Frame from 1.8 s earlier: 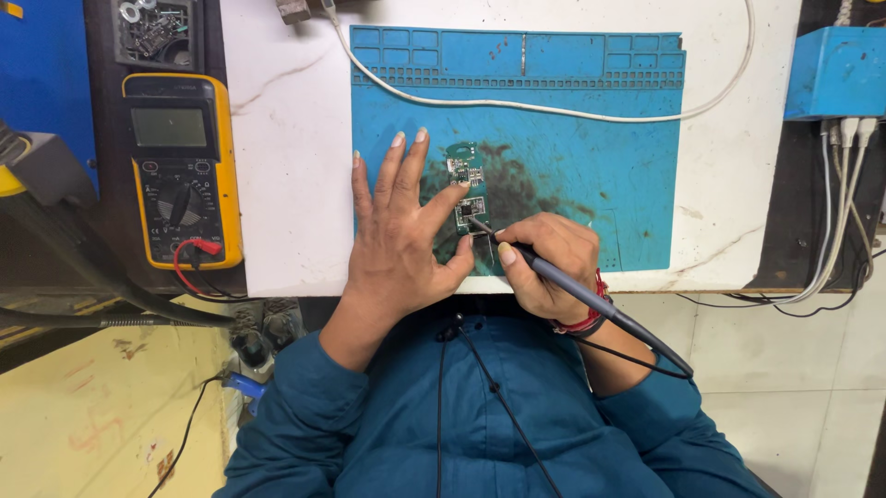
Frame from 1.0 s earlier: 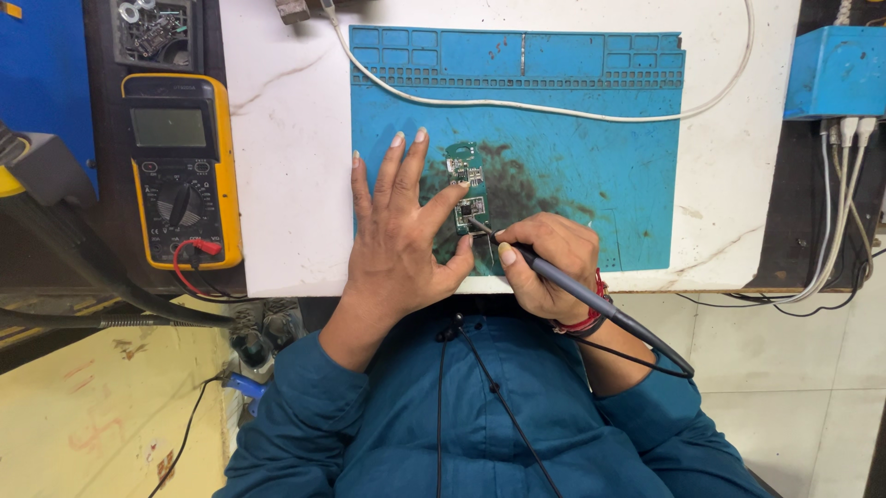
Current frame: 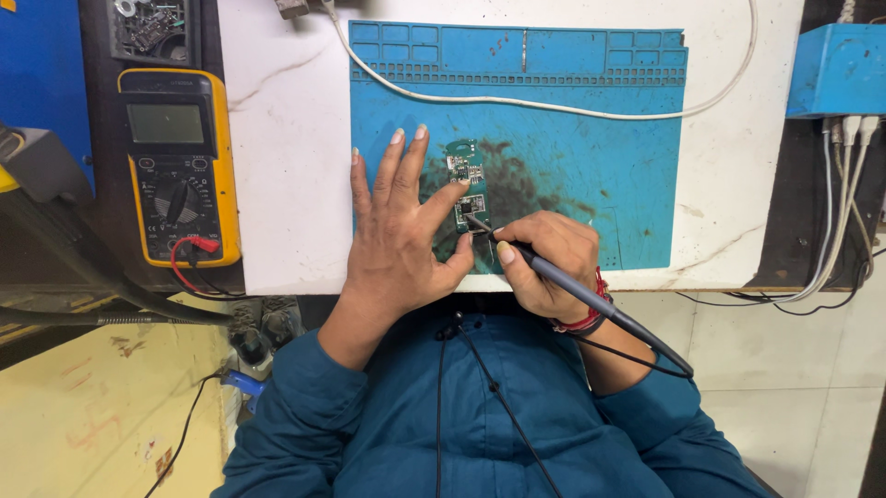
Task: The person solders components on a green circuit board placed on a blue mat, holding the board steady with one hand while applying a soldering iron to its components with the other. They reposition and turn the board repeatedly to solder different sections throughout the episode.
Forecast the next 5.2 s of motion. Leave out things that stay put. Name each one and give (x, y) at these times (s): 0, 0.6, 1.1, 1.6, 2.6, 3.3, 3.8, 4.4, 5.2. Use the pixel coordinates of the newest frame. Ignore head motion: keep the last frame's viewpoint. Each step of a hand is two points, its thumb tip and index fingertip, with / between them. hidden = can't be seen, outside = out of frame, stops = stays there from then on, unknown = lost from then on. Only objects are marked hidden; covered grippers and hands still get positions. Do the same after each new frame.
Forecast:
green circuit board: (468, 191) (483, 175) (453, 209) (444, 216) (438, 224) stops
grey soldering iron: (561, 278) (576, 258) (590, 271) (597, 272) (548, 301) (545, 304) stops
left hand: (468, 239)/(462, 190) (482, 225)/(478, 173) (418, 234)/(443, 192) (449, 235)/(431, 196) (436, 245)/(433, 218) stops
right hand: (502, 244)/(505, 234) (516, 223)/(518, 216) (551, 235)/(543, 218) (553, 234)/(546, 218) (487, 258)/(491, 253) (487, 261)/(489, 255) (487, 262)/(489, 255) stops

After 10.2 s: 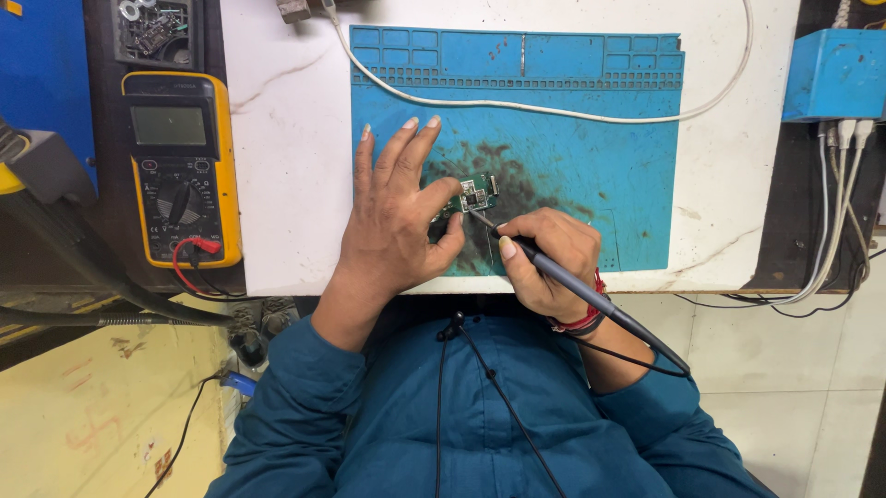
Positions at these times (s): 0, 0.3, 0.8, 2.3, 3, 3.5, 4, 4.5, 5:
green circuit board: (458, 198) (458, 198) (459, 200) (458, 200) (458, 202) (458, 200) (461, 210) (467, 218) (474, 214)
grey soldering iron: (561, 274) (560, 274) (560, 274) (557, 275) (557, 275) (558, 273) (568, 263) (540, 258) (561, 243)
left hand: (458, 219)/(456, 194) (457, 220)/(455, 195) (457, 221)/(456, 196) (453, 220)/(452, 193) (454, 221)/(454, 194) (456, 220)/(454, 193) (465, 230)/(462, 191) (464, 260)/(458, 233) (477, 265)/(473, 230)
right hand: (505, 239)/(507, 229) (504, 240)/(506, 231) (505, 240)/(508, 230) (503, 239)/(505, 230) (503, 239)/(505, 232) (505, 236)/(507, 229) (525, 222)/(531, 213) (496, 223)/(508, 197) (515, 205)/(527, 173)

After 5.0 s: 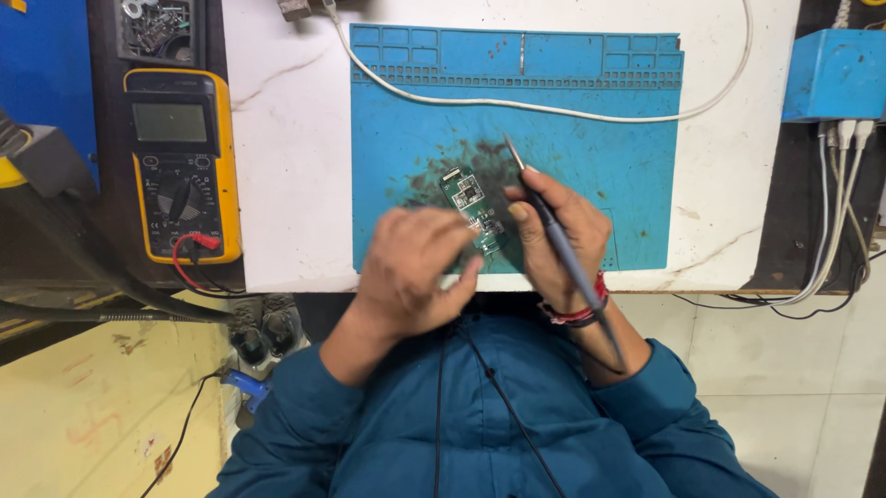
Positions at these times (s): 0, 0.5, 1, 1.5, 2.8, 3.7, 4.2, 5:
grey soldering iron: (559, 241) (573, 263) (568, 260) stops
left hand: (476, 262)/(471, 227) (484, 250)/(458, 166) stops
right hand: (514, 203)/(526, 170) (513, 220)/(519, 217) (508, 218)/(513, 217) stops

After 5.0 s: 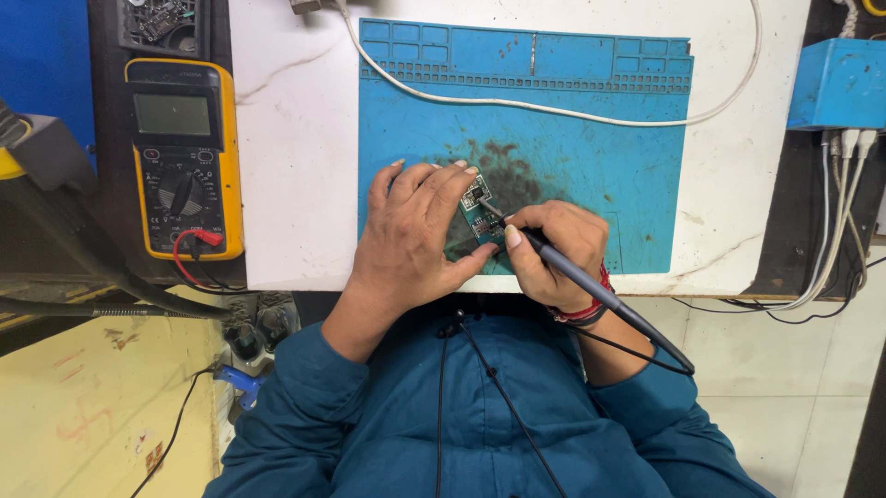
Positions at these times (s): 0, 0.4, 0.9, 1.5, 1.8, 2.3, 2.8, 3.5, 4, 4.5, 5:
grey soldering iron: (569, 268) (571, 267) (569, 268) (572, 268) (572, 268) (572, 271) (569, 238) (589, 258) (578, 256) stops
right hand: (511, 226)/(516, 221) (514, 223)/(519, 220) (514, 224)/(518, 220) (515, 223)/(519, 221) (515, 222)/(520, 220) (518, 229)/(520, 224) (528, 200)/(544, 182) (532, 216)/(537, 220) (520, 212)/(526, 216) stops

